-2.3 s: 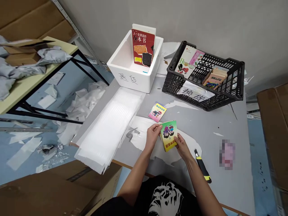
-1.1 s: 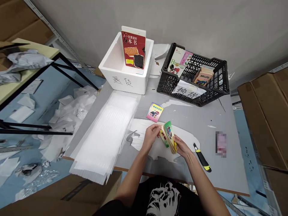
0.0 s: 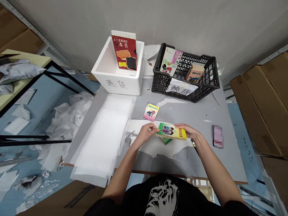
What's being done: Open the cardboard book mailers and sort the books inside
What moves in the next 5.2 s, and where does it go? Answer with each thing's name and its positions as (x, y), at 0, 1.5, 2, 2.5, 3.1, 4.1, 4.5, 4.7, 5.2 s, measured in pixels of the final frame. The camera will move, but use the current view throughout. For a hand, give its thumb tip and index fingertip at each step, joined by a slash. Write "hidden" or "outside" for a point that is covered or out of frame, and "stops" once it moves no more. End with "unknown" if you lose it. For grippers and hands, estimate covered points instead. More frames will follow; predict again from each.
small book with yellow top and green bottom: (172, 131) (171, 117) (168, 116) (167, 117) (173, 116) (183, 118) (183, 120) (187, 117) (187, 117)
small book with green top and yellow bottom: (166, 140) (166, 140) (166, 140) (166, 140) (166, 140) (167, 133) (167, 135) (167, 135) (176, 123)
left hand: (160, 130)/(156, 132) (162, 119)/(164, 129) (161, 119)/(163, 126) (157, 119)/(160, 126) (161, 118)/(164, 126) (160, 129)/(161, 129) (167, 132)/(170, 130) (165, 134)/(168, 130) (170, 124)/(172, 124)
right hand: (175, 128)/(172, 127) (171, 125)/(170, 130) (168, 127)/(169, 133) (170, 126)/(171, 133) (170, 131)/(170, 135) (184, 114)/(180, 118) (186, 117)/(186, 117) (183, 124)/(181, 123) (185, 123)/(180, 121)

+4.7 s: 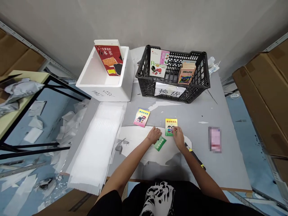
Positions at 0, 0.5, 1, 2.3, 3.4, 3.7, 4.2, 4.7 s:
small book with green top and yellow bottom: (159, 141) (161, 133) (165, 136) (162, 122) (172, 127) stops
left hand: (157, 140)/(160, 136) (155, 133)/(157, 132) (161, 134)/(162, 132) (157, 120)/(159, 124) (167, 130)/(166, 123) (169, 132)/(166, 125) (140, 118)/(138, 113) (143, 119)/(141, 116)
right hand: (173, 129)/(173, 128) (169, 132)/(164, 130) (174, 127)/(174, 131) (167, 128)/(166, 135) (179, 134)/(177, 130) (177, 133)/(175, 129) (165, 128)/(165, 123) (148, 122)/(149, 120)

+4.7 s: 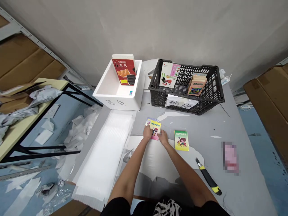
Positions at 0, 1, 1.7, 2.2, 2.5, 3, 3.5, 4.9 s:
small yellow and pink book: (154, 130) (162, 131) (183, 138) (183, 138) (185, 137) (181, 140) (175, 134) (183, 131)
small blue book: hidden (149, 125) (149, 125) (149, 125) (149, 125) (149, 125) (149, 125) (164, 130)
left hand: (152, 129)/(151, 126) (158, 128)/(158, 129) (178, 139)/(177, 133) (179, 141)/(176, 137) (180, 139)/(179, 135) (174, 141)/(173, 136) (169, 135)/(168, 131) (161, 126)/(160, 127)
right hand: (158, 133)/(158, 130) (168, 134)/(170, 140) (188, 145)/(186, 145) (186, 143)/(186, 140) (185, 140)/(185, 137) (181, 139)/(179, 137) (176, 133)/(175, 131) (173, 119)/(170, 125)

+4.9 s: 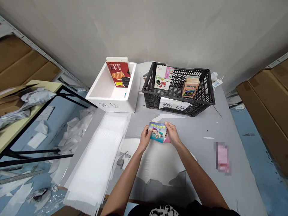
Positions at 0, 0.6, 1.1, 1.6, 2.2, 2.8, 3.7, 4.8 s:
small blue book: (158, 132) (156, 130) (157, 131) (164, 135) (165, 134) (145, 107) (128, 102) (128, 114)
white foam box: (113, 89) (113, 89) (113, 89) (113, 89) (113, 89) (111, 91) (105, 103) (110, 104)
left hand: (153, 129)/(153, 129) (154, 127)/(155, 130) (154, 126)/(156, 130) (162, 135)/(160, 130) (163, 132)/(161, 129) (114, 106)/(115, 101) (109, 123)/(109, 124) (130, 112)/(126, 109)
right hand: (165, 122)/(163, 128) (162, 137)/(163, 143) (162, 140)/(163, 145) (170, 139)/(170, 136) (168, 133)/(168, 132) (144, 103)/(147, 104) (118, 96)/(125, 98) (121, 100)/(121, 93)

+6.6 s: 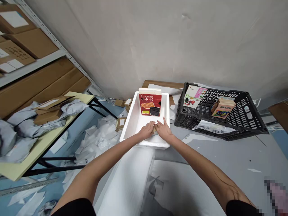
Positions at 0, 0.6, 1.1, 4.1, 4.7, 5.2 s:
small blue book: (154, 128) (162, 126) (162, 129) (162, 133) (160, 136) (155, 135)
left hand: (153, 133)/(155, 125) (163, 129)/(159, 124) (165, 132)/(163, 124) unknown
right hand: (158, 128)/(153, 125) (166, 127)/(161, 124) (165, 128)/(161, 124) (163, 121)/(163, 115) (167, 122)/(165, 114) (160, 130)/(161, 131)

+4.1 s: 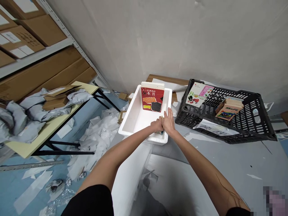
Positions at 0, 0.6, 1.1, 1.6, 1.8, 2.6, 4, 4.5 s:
small blue book: (161, 129) (158, 132) (154, 130) (153, 131) (153, 132) (153, 131) (153, 131) hidden
white foam box: (146, 115) (146, 115) (146, 115) (146, 115) (146, 115) (147, 115) (155, 96) (158, 105)
right hand: (163, 117)/(164, 111) (167, 119)/(166, 111) (159, 126)/(160, 127) (157, 133)/(157, 134) (157, 133)/(157, 134) (164, 131)/(166, 128) (168, 109)/(173, 106) (154, 180)/(151, 172)

